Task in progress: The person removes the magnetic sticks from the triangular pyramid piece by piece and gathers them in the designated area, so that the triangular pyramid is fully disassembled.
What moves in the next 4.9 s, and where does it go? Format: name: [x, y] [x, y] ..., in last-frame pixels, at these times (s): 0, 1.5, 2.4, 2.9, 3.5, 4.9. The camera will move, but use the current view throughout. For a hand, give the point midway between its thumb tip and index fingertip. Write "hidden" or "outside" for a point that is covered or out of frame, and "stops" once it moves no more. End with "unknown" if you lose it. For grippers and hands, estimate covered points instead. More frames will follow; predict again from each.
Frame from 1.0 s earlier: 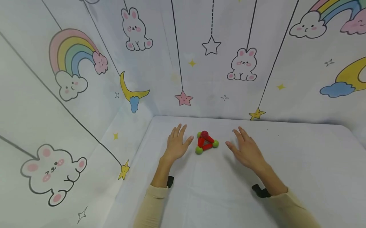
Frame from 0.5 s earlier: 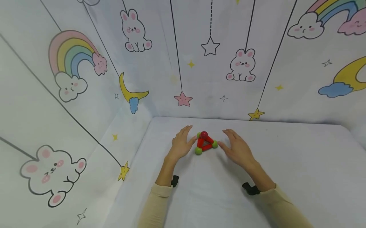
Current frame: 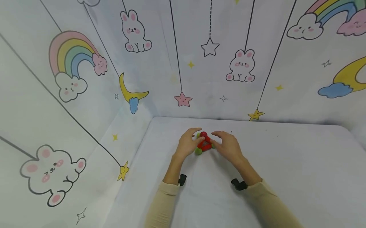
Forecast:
red magnetic ball: [204, 134] [203, 134] [190, 132] [184, 134] [183, 139] [182, 139]
red magnetic stick: [200, 144] hidden [193, 140] [190, 141] [189, 143] [189, 144]
red magnetic stick: [208, 139] [209, 137] [215, 136] [219, 138] [221, 141] [222, 143]
left hand: [204, 133] [206, 135] [192, 130] [186, 133] [184, 138] [184, 136]
right hand: [213, 138] [208, 137] [217, 135] [226, 137] [229, 142] [193, 137]

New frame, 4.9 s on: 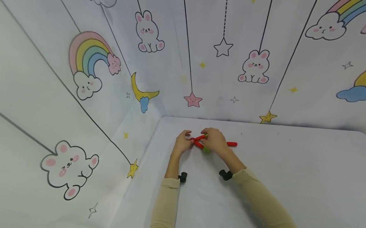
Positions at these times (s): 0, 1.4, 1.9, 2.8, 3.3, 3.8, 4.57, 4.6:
red magnetic ball: [192, 140] [193, 141] [193, 141] [184, 135] [183, 130] [182, 129] hidden hidden
red and green magnetic stick assembly: hidden [217, 140] [218, 142] [220, 143] [225, 145] [219, 144] [212, 142] [212, 142]
left hand: [194, 137] [194, 137] [193, 137] [185, 131] [183, 126] [183, 126] [195, 131] [197, 131]
right hand: [202, 138] [196, 141] [196, 140] [198, 141] [202, 139] [207, 139] [213, 136] [213, 136]

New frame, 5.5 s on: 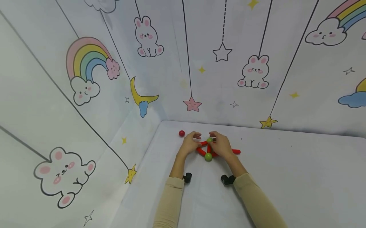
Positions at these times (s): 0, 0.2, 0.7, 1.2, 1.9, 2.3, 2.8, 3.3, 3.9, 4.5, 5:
red magnetic stick: [204, 144] [204, 144] [204, 144] [193, 140] [179, 142] [178, 141] stops
red magnetic stick: [201, 152] [201, 152] [201, 152] [201, 152] [201, 152] [201, 152] [201, 152] [201, 152] [201, 152] [204, 157] [205, 159]
left hand: [202, 140] [203, 140] [203, 140] [191, 137] [177, 137] [175, 137] [173, 137] [173, 136] [194, 145] [203, 149] [204, 150]
right hand: [210, 138] [211, 138] [211, 138] [213, 137] [212, 138] [212, 138] [213, 139] [213, 140] [214, 151] [211, 154] [211, 155]

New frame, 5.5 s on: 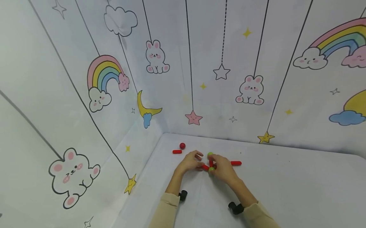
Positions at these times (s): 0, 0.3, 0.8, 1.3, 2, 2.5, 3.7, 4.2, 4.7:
red magnetic stick: [205, 167] [205, 168] [204, 167] [201, 166] [198, 165] [185, 157] [176, 153] stops
red magnetic stick: [236, 163] [236, 163] [236, 163] [239, 178] [236, 174] [237, 173] [236, 169] stops
left hand: [205, 160] [204, 161] [202, 161] [199, 160] [197, 159] [183, 152] [172, 149] [172, 148] [181, 147]

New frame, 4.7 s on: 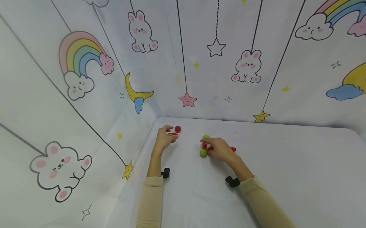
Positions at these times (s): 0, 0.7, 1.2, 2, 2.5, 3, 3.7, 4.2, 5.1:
green magnetic ball: [203, 153] [204, 150] [205, 149] [202, 146] [197, 134] [195, 128] stops
red magnetic stick: [233, 149] [235, 158] stops
red and green magnetic stick assembly: [206, 142] [212, 141] [214, 141] [215, 140] [215, 140] [215, 140] [215, 140] [216, 139] [220, 144]
left hand: [176, 132] [203, 143] [208, 145] [204, 142] [199, 131] [196, 125] [193, 125] [194, 126] [196, 127]
right hand: [207, 147] [209, 145] [209, 145] [211, 147] [210, 147] [210, 148] [210, 147] [210, 146] [223, 137]

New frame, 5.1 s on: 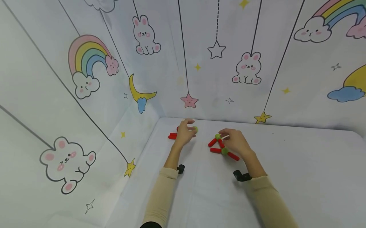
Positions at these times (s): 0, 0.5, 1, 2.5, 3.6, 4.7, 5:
red magnetic stick: [216, 150] [216, 150] [217, 151] [215, 150] [199, 144] [172, 142] [172, 141]
red magnetic stick: [233, 156] [233, 156] [233, 156] [230, 157] [227, 158] [223, 156] [222, 156]
left hand: [197, 127] [214, 140] [219, 148] [214, 146] [197, 139] [170, 137] [169, 137]
right hand: [223, 138] [225, 143] [223, 145] stops

